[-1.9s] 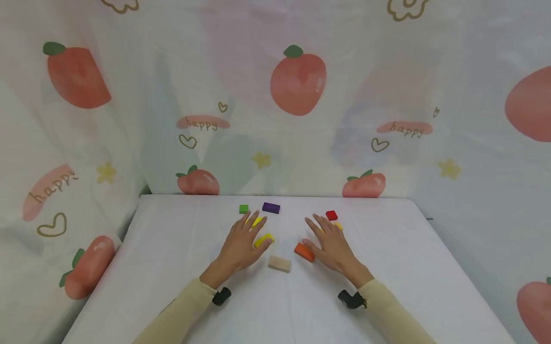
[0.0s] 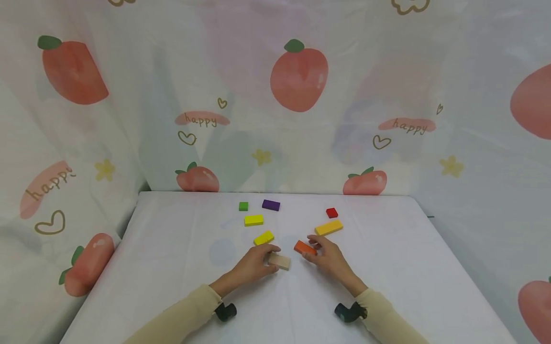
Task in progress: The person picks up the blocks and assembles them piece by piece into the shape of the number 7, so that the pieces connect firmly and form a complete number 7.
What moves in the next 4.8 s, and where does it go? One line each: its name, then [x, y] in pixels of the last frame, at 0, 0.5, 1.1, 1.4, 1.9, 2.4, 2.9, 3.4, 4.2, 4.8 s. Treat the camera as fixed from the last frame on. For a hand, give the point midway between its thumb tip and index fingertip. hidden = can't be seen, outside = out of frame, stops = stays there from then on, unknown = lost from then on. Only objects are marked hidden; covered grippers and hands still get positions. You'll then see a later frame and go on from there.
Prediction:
left hand: [290, 258] [289, 260] [289, 262] [289, 263] [290, 262] [291, 264] [289, 267] stops

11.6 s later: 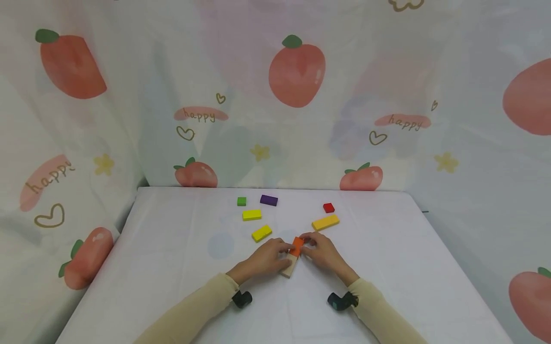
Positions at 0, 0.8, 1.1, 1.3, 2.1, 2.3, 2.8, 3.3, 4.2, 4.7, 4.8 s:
purple block: [269, 200] [269, 200] [269, 200] [269, 200] [269, 200] [269, 200] [269, 200] [269, 200] [271, 200] [280, 198] [281, 198]
right hand: [310, 243] [330, 226] [335, 223] [334, 222] [311, 208] [306, 205] [300, 203] [291, 201] [288, 200] [294, 196] [295, 195]

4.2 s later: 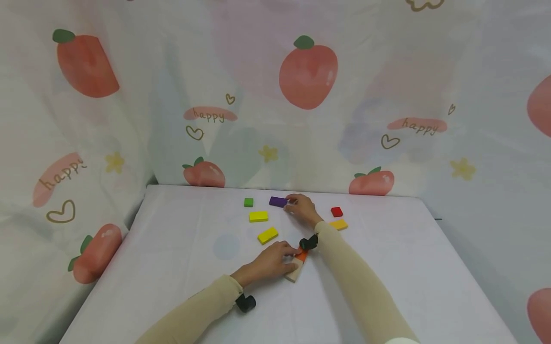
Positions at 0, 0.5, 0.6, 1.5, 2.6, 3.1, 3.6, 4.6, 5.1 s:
purple block: [278, 202] [287, 200] [289, 200] [296, 206] [304, 219] [306, 223] [308, 228] [311, 232] [311, 233]
right hand: [295, 203] [301, 198] [303, 198] [312, 202] [316, 212] [319, 216] [320, 220] [323, 226] [323, 229]

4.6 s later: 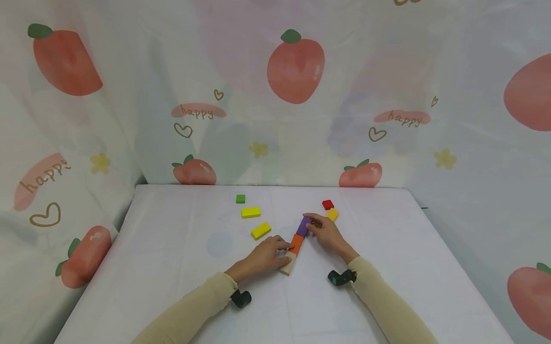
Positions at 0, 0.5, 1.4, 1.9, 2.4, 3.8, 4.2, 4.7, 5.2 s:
right hand: [315, 220] [315, 223] [313, 225] [312, 228] [310, 230] [313, 228] [330, 217] [343, 212] [349, 212]

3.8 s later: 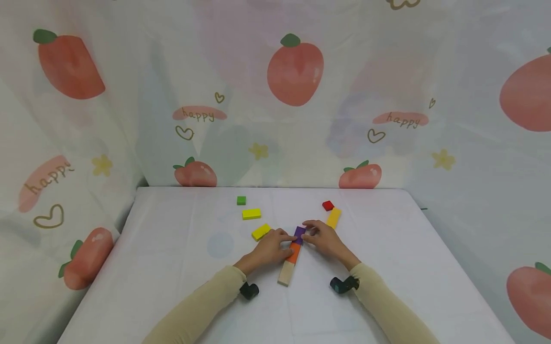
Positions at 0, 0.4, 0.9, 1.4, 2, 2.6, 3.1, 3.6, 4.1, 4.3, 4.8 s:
long golden-yellow block: [333, 219] [333, 219] [333, 219] [333, 219] [333, 219] [333, 220] [334, 219] [334, 220] [329, 217] [327, 217] [320, 216]
right hand: [313, 229] [330, 218] [343, 213] [349, 212] [348, 213] [346, 215] [346, 214] [347, 213] [343, 211] [340, 210] [333, 209]

